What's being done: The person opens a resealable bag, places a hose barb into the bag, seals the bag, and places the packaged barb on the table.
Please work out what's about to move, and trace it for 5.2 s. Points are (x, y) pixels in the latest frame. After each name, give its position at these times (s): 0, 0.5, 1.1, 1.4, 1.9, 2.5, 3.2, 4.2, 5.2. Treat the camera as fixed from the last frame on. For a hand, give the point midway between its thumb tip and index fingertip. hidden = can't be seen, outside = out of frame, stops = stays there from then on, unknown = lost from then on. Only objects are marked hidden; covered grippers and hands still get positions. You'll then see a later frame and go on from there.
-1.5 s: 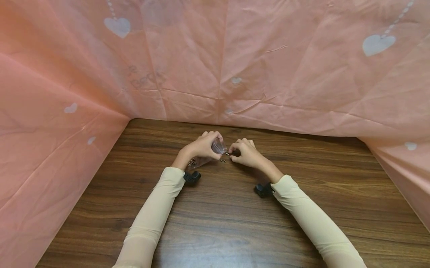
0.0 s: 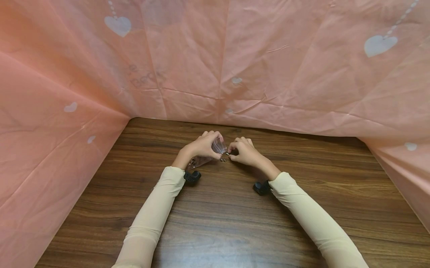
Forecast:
small metal hose barb: (227, 153) (227, 153) (228, 153) (229, 154) (231, 155) (232, 154) (231, 147) (229, 140) (226, 144)
right hand: (233, 156) (232, 156) (233, 157) (234, 157) (237, 158) (237, 157) (237, 149) (234, 142) (231, 145)

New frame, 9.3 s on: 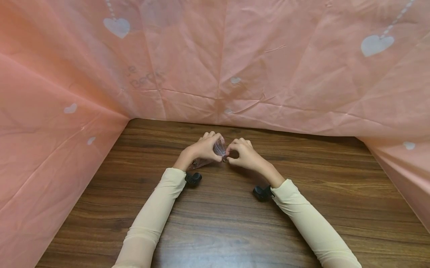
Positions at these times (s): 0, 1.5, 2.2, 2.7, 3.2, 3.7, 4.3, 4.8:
small metal hose barb: (224, 161) (224, 161) (224, 161) (223, 163) (226, 164) (229, 163) (230, 155) (229, 146)
right hand: (231, 158) (229, 163) (228, 165) (229, 165) (233, 167) (235, 165) (236, 157) (235, 148)

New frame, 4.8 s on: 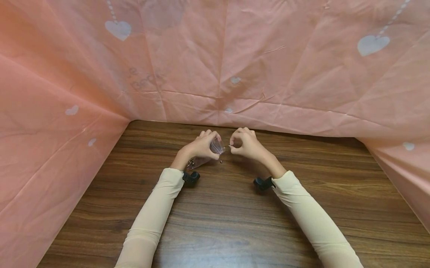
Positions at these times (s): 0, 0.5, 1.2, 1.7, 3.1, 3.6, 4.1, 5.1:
right hand: (236, 148) (232, 145) (227, 144) (226, 144) (232, 152) (232, 158) (230, 161) (226, 164)

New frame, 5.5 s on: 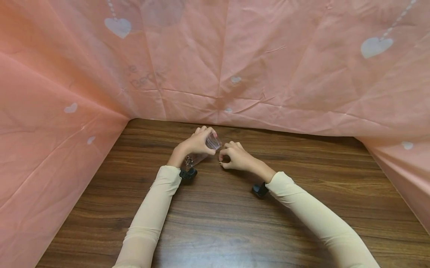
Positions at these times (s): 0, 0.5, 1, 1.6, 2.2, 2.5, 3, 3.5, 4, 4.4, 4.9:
small metal hose barb: (220, 162) (220, 162) (223, 163) (228, 162) (232, 158) (232, 154) (231, 149) (226, 144) (223, 144) hidden hidden
right hand: (226, 164) (226, 165) (229, 165) (234, 163) (237, 160) (238, 156) (236, 151) (233, 146) (229, 145) (227, 145) (224, 145)

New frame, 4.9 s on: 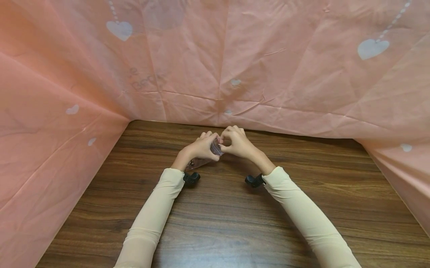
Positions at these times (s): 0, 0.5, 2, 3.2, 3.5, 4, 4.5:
left hand: (223, 151) (223, 151) (223, 150) (223, 148) (223, 146) (223, 139) (221, 133)
right hand: (224, 146) (224, 145) (229, 155) (227, 153) (226, 151) (230, 144) (235, 137)

